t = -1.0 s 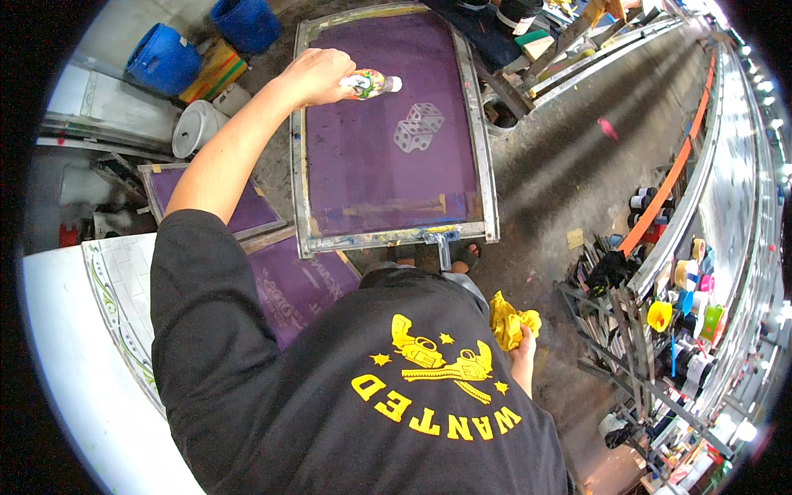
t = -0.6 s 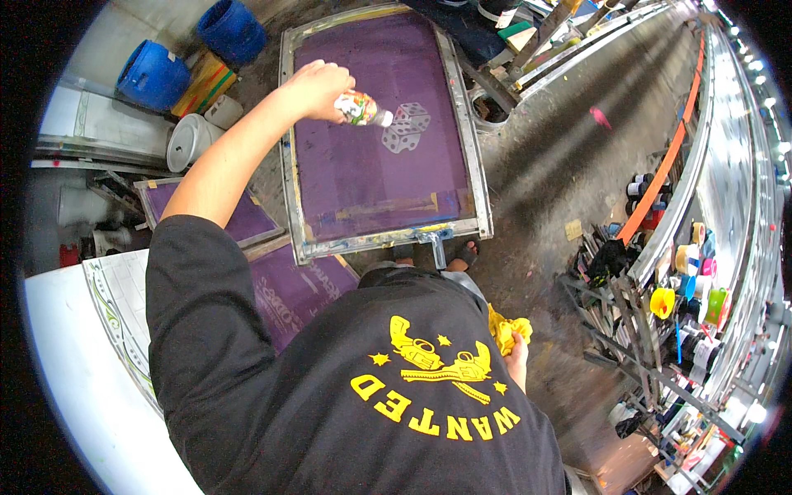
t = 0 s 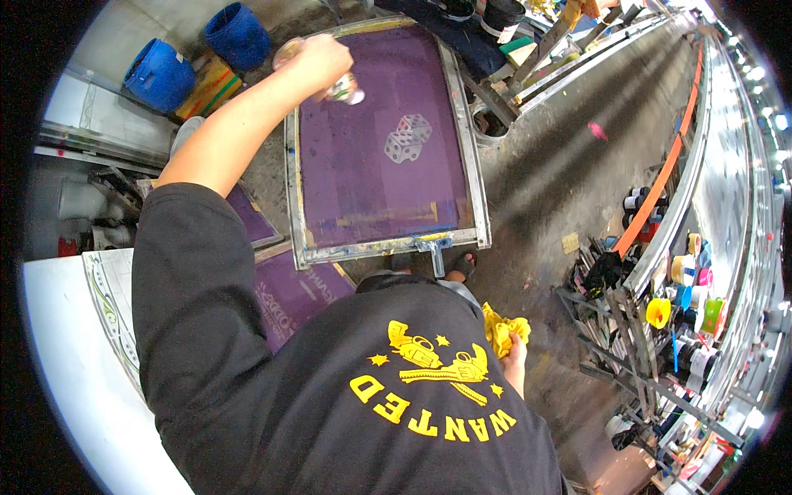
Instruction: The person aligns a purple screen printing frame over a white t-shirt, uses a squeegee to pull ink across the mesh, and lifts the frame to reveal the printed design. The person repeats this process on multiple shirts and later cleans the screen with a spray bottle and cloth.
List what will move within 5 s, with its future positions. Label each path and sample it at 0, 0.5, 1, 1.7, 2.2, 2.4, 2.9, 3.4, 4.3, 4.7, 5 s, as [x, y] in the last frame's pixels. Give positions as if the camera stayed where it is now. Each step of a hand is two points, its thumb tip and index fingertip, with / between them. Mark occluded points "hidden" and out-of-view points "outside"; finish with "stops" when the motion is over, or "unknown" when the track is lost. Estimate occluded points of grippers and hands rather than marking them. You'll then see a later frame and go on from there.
small plastic bottle of orange liquid: [332, 82] [347, 74] [333, 75] [343, 150] [621, 358] [632, 399] [674, 363] [681, 343] stops
yellow cloth: [504, 330] [500, 343] [496, 332] [498, 349] [500, 389] [483, 408] [507, 428] [530, 446] [596, 394] [568, 356] [537, 294]
left hand: [312, 98]/[319, 74] [326, 84]/[326, 64] [319, 82]/[316, 67] [327, 156]/[321, 134] [600, 338]/[606, 323] [615, 385]/[624, 370] [661, 363]/[670, 348] [663, 342]/[671, 325] [586, 370]/[592, 369] [555, 347]/[560, 329] [442, 294]/[435, 283]
right hand: [509, 332]/[508, 328] [500, 342]/[499, 338] [503, 336]/[504, 330] [500, 353]/[507, 348] [501, 391]/[508, 387] [485, 408]/[491, 406] [476, 427]/[476, 428] [522, 449]/[524, 450] [620, 403]/[614, 387] [591, 358]/[579, 339] [564, 287]/[549, 269]

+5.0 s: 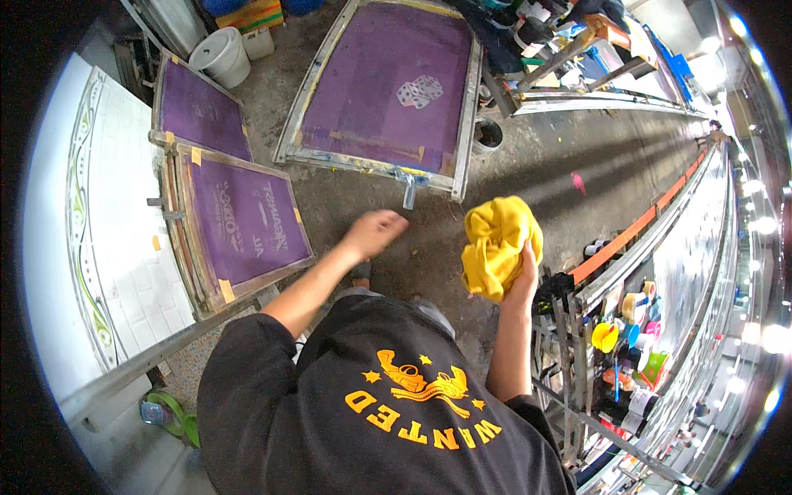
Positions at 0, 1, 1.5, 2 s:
yellow cloth: [500, 246] [440, 109] [448, 79] [456, 69]
left hand: [404, 225]/[399, 220] [336, 35]/[324, 46] [335, 27]/[331, 45] [331, 37]/[323, 52]
right hand: [530, 242]/[516, 227] [422, 117]/[439, 97] [434, 87]/[447, 71] [444, 68]/[459, 57]

